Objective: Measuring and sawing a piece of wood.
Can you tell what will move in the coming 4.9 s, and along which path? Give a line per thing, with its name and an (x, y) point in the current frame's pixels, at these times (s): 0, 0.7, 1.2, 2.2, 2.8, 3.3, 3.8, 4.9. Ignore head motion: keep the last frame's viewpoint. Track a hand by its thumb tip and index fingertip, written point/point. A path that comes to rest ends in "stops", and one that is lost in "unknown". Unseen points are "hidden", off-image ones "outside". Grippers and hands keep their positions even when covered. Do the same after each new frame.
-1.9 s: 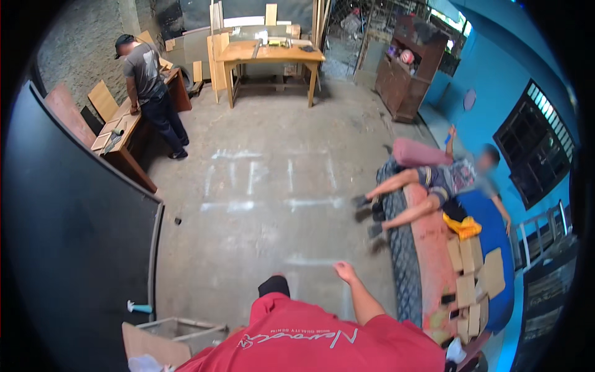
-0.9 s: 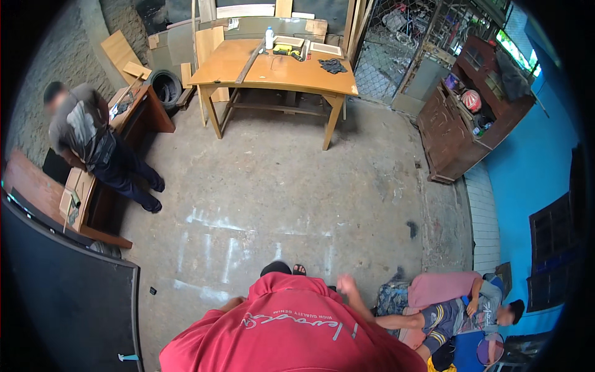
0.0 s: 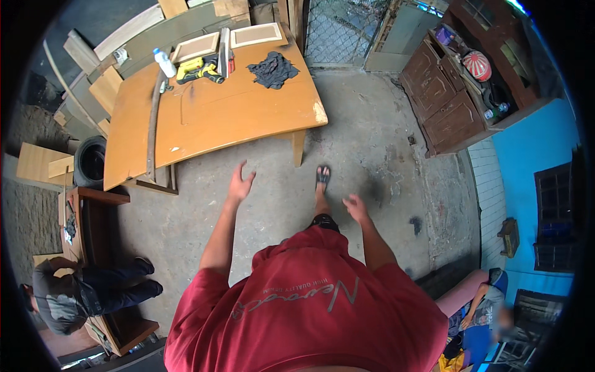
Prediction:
pale wooden strip: hidden (295, 63) (295, 63) (327, 48) (354, 33) (243, 79) (173, 159) (163, 150)
left hand: (255, 173)/(244, 160) (282, 151)/(251, 129) (276, 167)/(243, 146) (280, 177)/(244, 152) (286, 154)/(255, 133) (200, 143)/(207, 143) (151, 193)/(152, 198) (155, 182)/(143, 187)
right hand: (341, 200)/(347, 196) (296, 117)/(300, 97) (300, 101)/(304, 96) (343, 52)/(334, 51) (393, 23)/(374, 12) (298, 56)/(274, 54) (248, 133)/(253, 131) (241, 141)/(253, 129)

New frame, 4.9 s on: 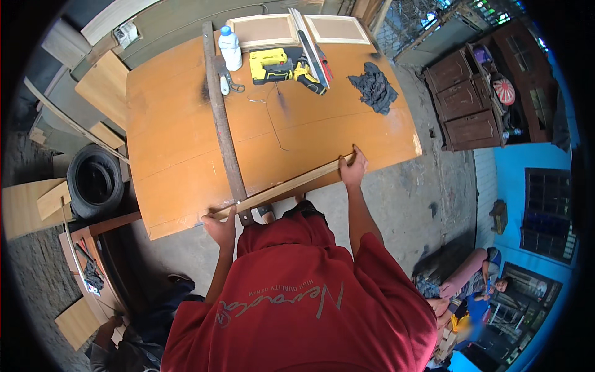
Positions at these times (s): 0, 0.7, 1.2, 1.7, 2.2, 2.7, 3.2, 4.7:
pale wooden strip: (286, 186) (324, 152) (323, 152) (323, 148) (323, 149) (328, 149) (327, 149) hidden
steel ruler: (308, 52) (308, 52) (308, 52) (315, 53) (343, 58) (389, 85) (412, 124) (380, 140)
left hand: (234, 207)/(214, 214) (280, 167)/(249, 163) (274, 173)/(252, 162) (278, 168)/(256, 156) (274, 172)/(252, 161) stops
right hand: (342, 157)/(355, 146) (385, 137)/(388, 136) (347, 113)/(351, 108) (316, 80)/(324, 79) (351, 84)/(347, 85) (404, 117)/(401, 116) (417, 99)/(414, 102) (347, 154)/(343, 144)

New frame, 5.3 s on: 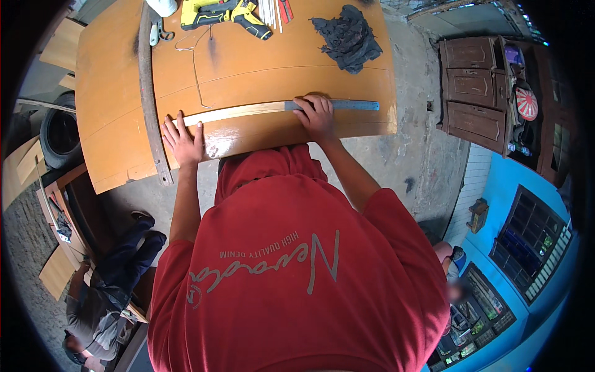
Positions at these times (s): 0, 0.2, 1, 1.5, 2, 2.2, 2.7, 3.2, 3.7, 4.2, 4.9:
steel ruler: (333, 104) (332, 104) (331, 104) hidden hidden hidden (331, 103) (331, 104) (332, 103) (333, 103) (273, 111)

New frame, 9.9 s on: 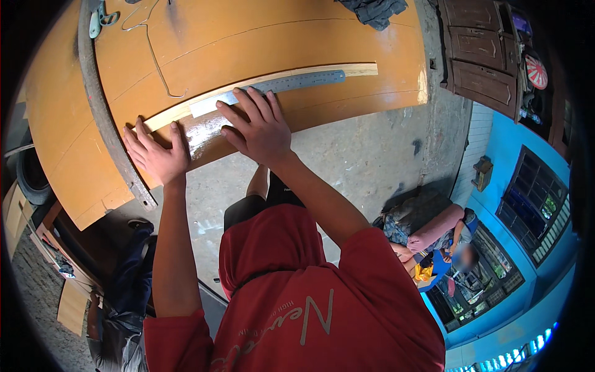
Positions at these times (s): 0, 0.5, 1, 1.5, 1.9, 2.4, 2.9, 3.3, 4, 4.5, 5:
pale wooden strip: (251, 83) (247, 83) (202, 105) (186, 114) (177, 118) (196, 106) (206, 103) (213, 101) (233, 93) (250, 87) (233, 92)
steel ruler: (268, 86) (265, 86) (227, 100) (198, 110) (196, 112) (201, 109) (204, 109) (206, 110) (209, 110) stops
left hand: (176, 122)/(137, 117) (175, 123)/(138, 119) (167, 146)/(136, 136) (164, 149)/(139, 137) (170, 147)/(140, 137) (168, 141)/(146, 131) (164, 135)/(159, 125) (164, 134)/(159, 125) (164, 135)/(159, 126) (162, 132)/(157, 123) (184, 124)/(154, 124)
right hand: (223, 131)/(220, 105) (224, 131)/(221, 106) (207, 144)/(197, 120) (193, 147)/(175, 129) (191, 146)/(175, 130) (185, 148)/(173, 131) (186, 148)/(171, 132) (185, 149)/(170, 133) (182, 149)/(170, 133) (188, 150)/(175, 135) (283, 87)/(279, 73)

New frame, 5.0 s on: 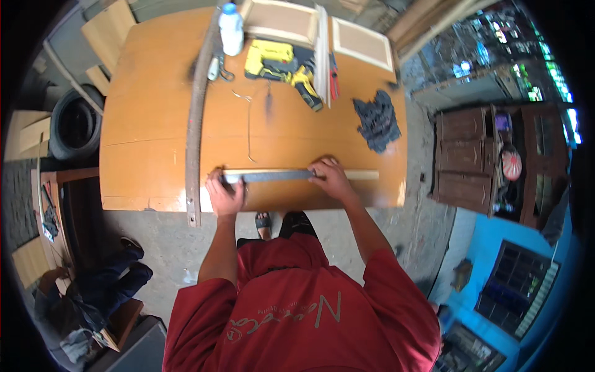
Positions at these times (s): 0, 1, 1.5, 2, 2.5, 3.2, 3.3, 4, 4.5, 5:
pale wooden strip: (296, 173) (270, 170) (270, 170) (300, 166) (291, 199) (294, 207) (297, 208) (299, 205) (295, 208) hidden
steel ruler: (268, 176) (266, 154) (256, 135) (267, 134) (267, 134) (267, 134) (267, 134) (267, 134) (267, 134) hidden
thin hand saw: (224, 65) (230, 72) (244, 79) (318, 205) (362, 227) (327, 231) (316, 200) (315, 198) (314, 203) (314, 203)
left hand: (240, 180)/(219, 169) (250, 178)/(240, 164) (237, 148)/(234, 138) (282, 174)/(281, 158) (244, 196)/(248, 182) (275, 210)/(279, 194) (291, 206)/(300, 195) (288, 206)/(308, 199) (292, 204)/(309, 197) unknown
right hand: (312, 180)/(312, 170) (237, 83)/(235, 69) (259, 100)/(262, 96) (312, 241)/(312, 237) (344, 241)/(337, 241) (322, 234)/(320, 229) (310, 223)/(307, 221) stops

